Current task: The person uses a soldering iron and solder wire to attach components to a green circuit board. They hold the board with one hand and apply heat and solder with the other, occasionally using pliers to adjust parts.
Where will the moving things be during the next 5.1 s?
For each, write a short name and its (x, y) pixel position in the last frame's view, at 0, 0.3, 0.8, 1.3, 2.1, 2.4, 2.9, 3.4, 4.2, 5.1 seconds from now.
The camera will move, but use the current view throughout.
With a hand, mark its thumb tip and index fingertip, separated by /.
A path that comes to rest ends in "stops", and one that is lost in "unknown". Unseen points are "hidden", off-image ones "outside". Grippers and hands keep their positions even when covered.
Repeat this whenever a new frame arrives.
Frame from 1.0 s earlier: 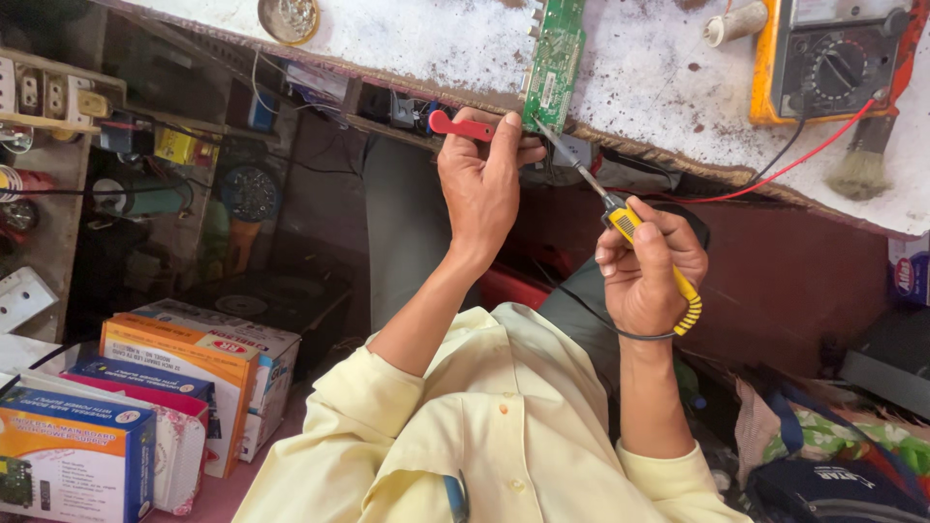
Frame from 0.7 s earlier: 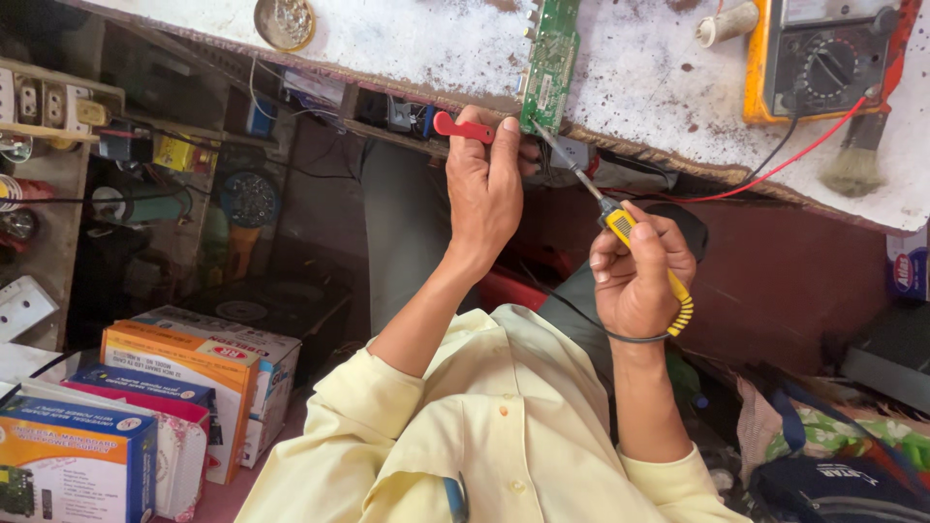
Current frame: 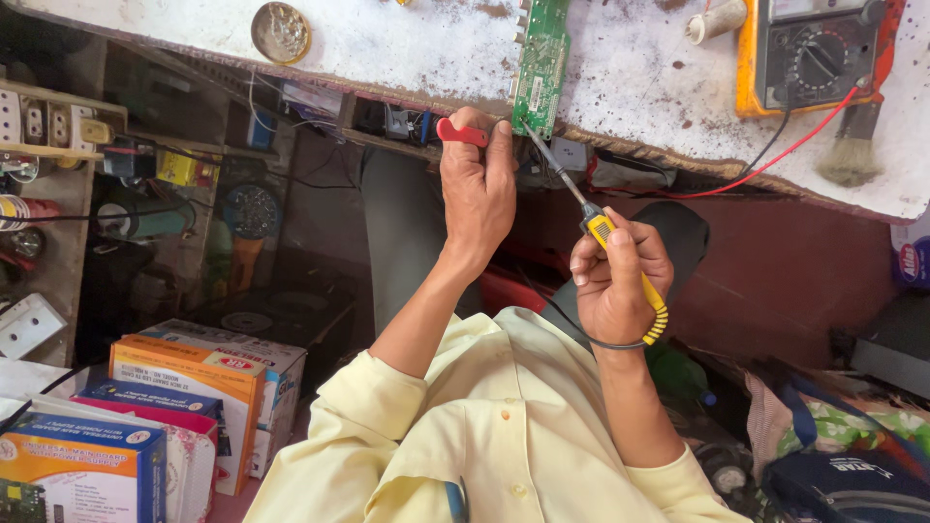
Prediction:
yellow soldering iron: (599, 227) (599, 229) (600, 227) (600, 229) (595, 231) (613, 231) (606, 225) (600, 226) (633, 224) (675, 235)
red-handled tweezers: (464, 134) (465, 134) (477, 133) (486, 137) (495, 137) (498, 137) (505, 138) (511, 141) (453, 138) hidden
left hand: (505, 124)/(498, 143) (506, 124)/(499, 143) (508, 124)/(499, 138) (508, 124)/(502, 137) (511, 130)/(506, 131) (511, 128)/(505, 129) (513, 131)/(507, 132) (512, 138)/(507, 131) (504, 131)/(509, 141) (431, 114)/(403, 129)
right hand: (621, 234)/(609, 221) (619, 238)/(611, 221) (621, 237)/(611, 222) (618, 238)/(611, 221) (610, 243)/(606, 222) (637, 237)/(623, 221) (628, 236)/(621, 216) (616, 238)/(612, 216) (661, 234)/(644, 216) (704, 243)/(685, 228)

